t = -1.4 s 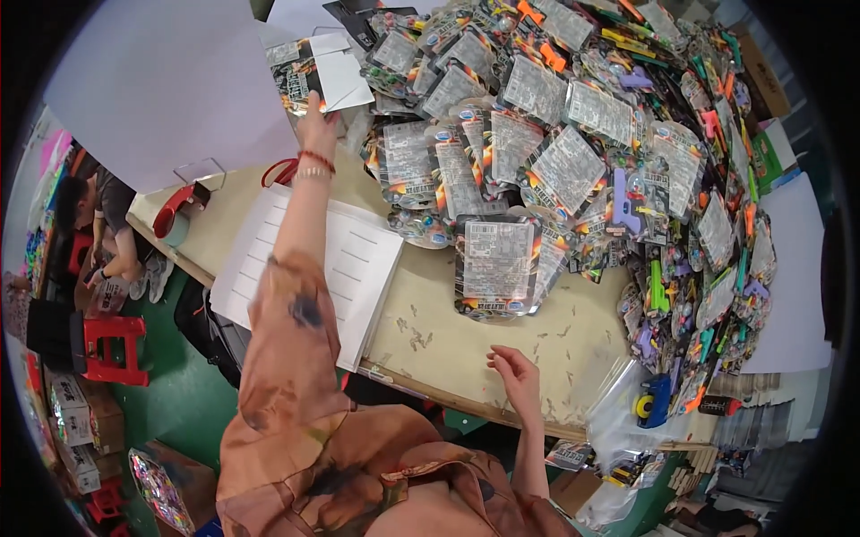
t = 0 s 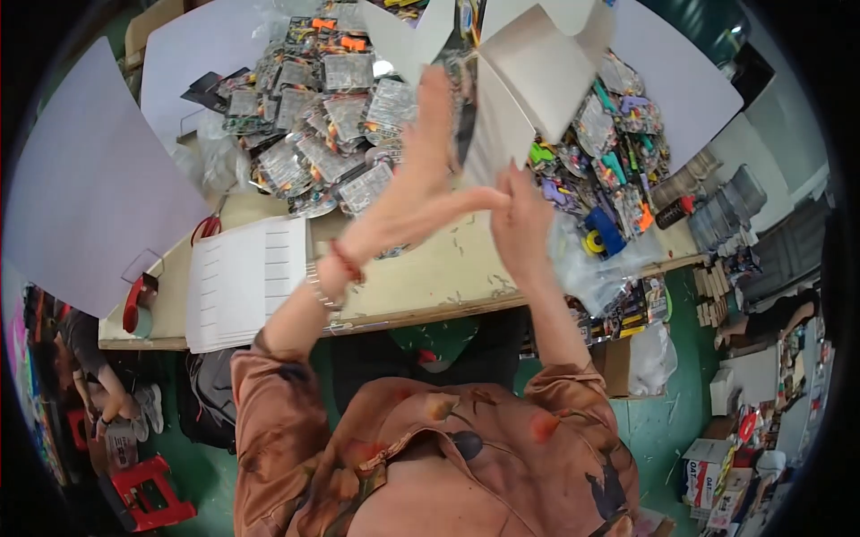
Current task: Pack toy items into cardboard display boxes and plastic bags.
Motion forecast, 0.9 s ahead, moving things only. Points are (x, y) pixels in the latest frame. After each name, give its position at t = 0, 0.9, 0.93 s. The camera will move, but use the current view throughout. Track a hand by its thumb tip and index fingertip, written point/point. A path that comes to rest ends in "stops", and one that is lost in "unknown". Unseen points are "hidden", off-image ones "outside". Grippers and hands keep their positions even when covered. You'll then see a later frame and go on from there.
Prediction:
printed cardboard display box with white interior: (500, 87) (672, 243) (671, 245)
right hand: (510, 189)/(512, 151) (751, 296)/(764, 247) (745, 297)/(753, 250)

